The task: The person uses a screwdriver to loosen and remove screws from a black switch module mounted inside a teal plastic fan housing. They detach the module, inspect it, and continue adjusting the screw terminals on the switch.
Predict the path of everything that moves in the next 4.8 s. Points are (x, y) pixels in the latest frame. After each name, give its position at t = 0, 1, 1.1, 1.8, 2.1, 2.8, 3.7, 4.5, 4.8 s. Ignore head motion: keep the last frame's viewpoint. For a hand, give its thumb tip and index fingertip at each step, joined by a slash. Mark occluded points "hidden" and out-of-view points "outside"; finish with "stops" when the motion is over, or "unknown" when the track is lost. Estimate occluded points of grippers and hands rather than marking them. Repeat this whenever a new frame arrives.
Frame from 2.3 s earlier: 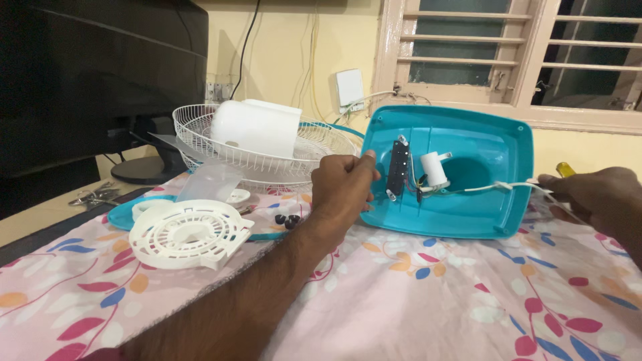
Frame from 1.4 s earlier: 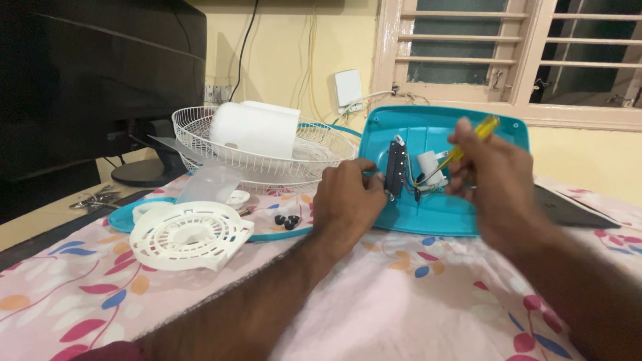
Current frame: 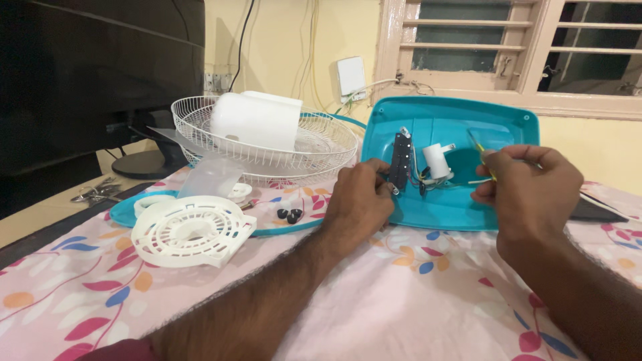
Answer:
yellow-handled screwdriver: (483, 155) (471, 177) (471, 178) (458, 155) (457, 152) (455, 151) (460, 158) (470, 181) (472, 173)
left hand: (389, 186)/(390, 174) (441, 168)/(438, 149) (441, 167)/(438, 148) (447, 162)/(444, 148) (444, 162)/(442, 150) (441, 163)/(440, 152) (443, 156)/(438, 148) stops
right hand: (489, 159)/(497, 156) (468, 169)/(463, 180) (468, 169)/(462, 181) (459, 153)/(479, 155) (459, 161)/(462, 160) (464, 166)/(467, 151) (465, 171)/(452, 159) (465, 164)/(453, 164) (464, 154)/(460, 157)

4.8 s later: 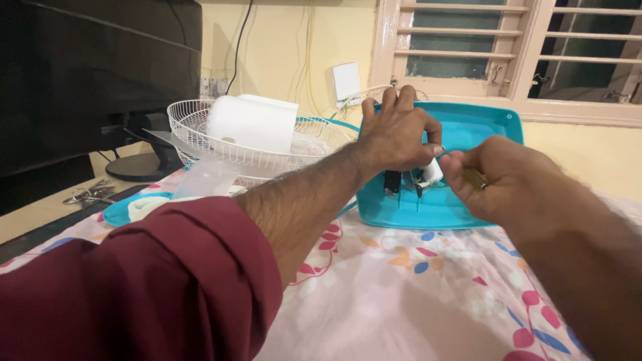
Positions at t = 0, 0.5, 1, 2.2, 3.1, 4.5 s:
yellow-handled screwdriver: (467, 173) (454, 148) (455, 155) (460, 150) (463, 151) (478, 139)
right hand: (459, 154)/(455, 158) (462, 161)/(470, 155) (463, 157)/(458, 170) (472, 156)/(480, 156) (486, 170)/(475, 173) (470, 143)/(473, 130)

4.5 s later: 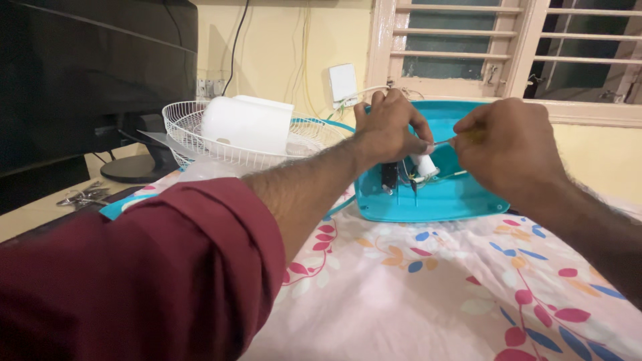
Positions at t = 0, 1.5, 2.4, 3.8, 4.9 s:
yellow-handled screwdriver: (465, 137) (463, 147) (467, 146) (459, 146) (471, 150)
right hand: (457, 141)/(460, 129) (467, 162)/(453, 146) (445, 146)/(467, 124) (464, 128)/(472, 125) (472, 164)/(471, 140)

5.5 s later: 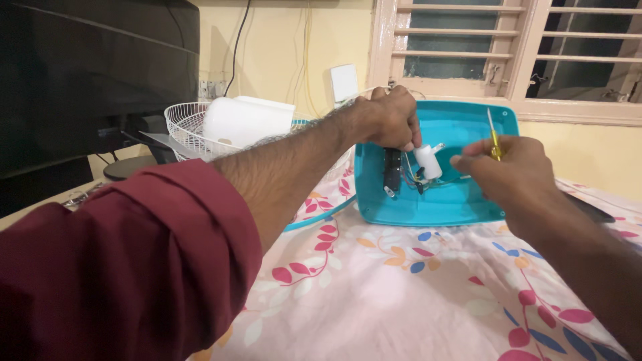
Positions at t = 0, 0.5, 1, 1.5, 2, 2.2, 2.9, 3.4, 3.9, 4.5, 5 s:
yellow-handled screwdriver: (495, 142) (461, 124) (520, 136) (490, 156) (483, 154) (474, 157) (504, 166) (504, 170) (509, 169) (502, 158) (495, 158)
white cylindrical capacitor: (428, 162) (427, 163) (427, 164) (424, 158) (422, 150) (426, 160) (457, 153) (453, 156) (460, 157) (453, 162) (454, 164)
left hand: (408, 153)/(417, 148) (406, 154)/(415, 147) (428, 165)/(428, 148) (423, 151)/(424, 139) (429, 129)/(413, 134) (431, 146)/(429, 136) (410, 151)/(417, 146) (413, 200)/(427, 162) (418, 180)/(419, 169) (403, 176)/(421, 152) (396, 171)/(409, 138)
right hand: (456, 165)/(470, 161) (442, 145)/(449, 142) (471, 157)/(477, 157) (449, 168)/(444, 173) (449, 148)/(436, 157) (439, 153)/(427, 164) (470, 147)/(458, 152) (469, 146)/(459, 154) (473, 148)/(460, 153) (457, 154)/(456, 161) (457, 159)/(452, 166)

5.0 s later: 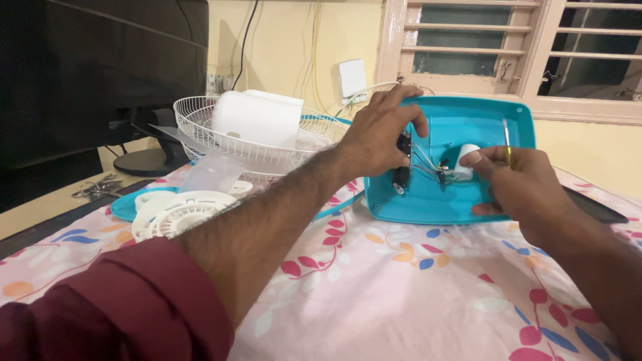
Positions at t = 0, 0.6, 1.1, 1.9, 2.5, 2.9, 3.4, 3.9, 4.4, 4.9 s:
yellow-handled screwdriver: (508, 156) (520, 162) (472, 179) (452, 195) (464, 189) (470, 181) (434, 144) (441, 148) (441, 144) (426, 136)
white cylindrical capacitor: (465, 161) (462, 173) (467, 174) (476, 176) (476, 176) hidden hidden hidden hidden hidden
small metal screw: hidden hidden (412, 193) (277, 216) hidden hidden hidden hidden hidden hidden
left hand: (406, 167)/(420, 134) (415, 156)/(428, 136) (405, 199)/(427, 190) (266, 214)/(283, 218) (319, 165)/(325, 156) (395, 137)/(361, 116) (409, 154)/(381, 147) (409, 146)/(388, 138) (410, 155)/(395, 143) (412, 158)/(394, 140)
right hand: (468, 157)/(463, 163) (463, 170)/(458, 165) (415, 191)/(431, 177) (401, 218)/(408, 212) (419, 202)/(422, 200) (461, 157)/(459, 165) (440, 144)/(439, 158) (449, 141)/(448, 157) (445, 136)/(449, 148) (443, 142)/(450, 145)

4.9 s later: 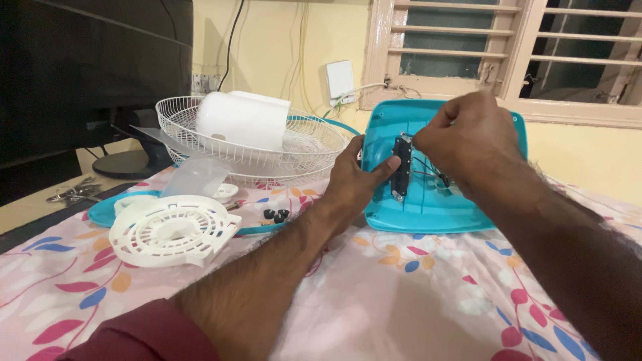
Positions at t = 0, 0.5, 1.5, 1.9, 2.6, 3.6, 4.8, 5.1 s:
yellow-handled screwdriver: (412, 137) (413, 137) (435, 137) (431, 129) (409, 133) (410, 134) (412, 135) (417, 129)
right hand: (428, 144)/(436, 147) (424, 150)/(418, 154) (416, 135)/(436, 142) (417, 136)/(430, 124) (412, 127)/(428, 132) (413, 122)/(425, 138) (420, 136)/(424, 137) (432, 130)/(414, 121)

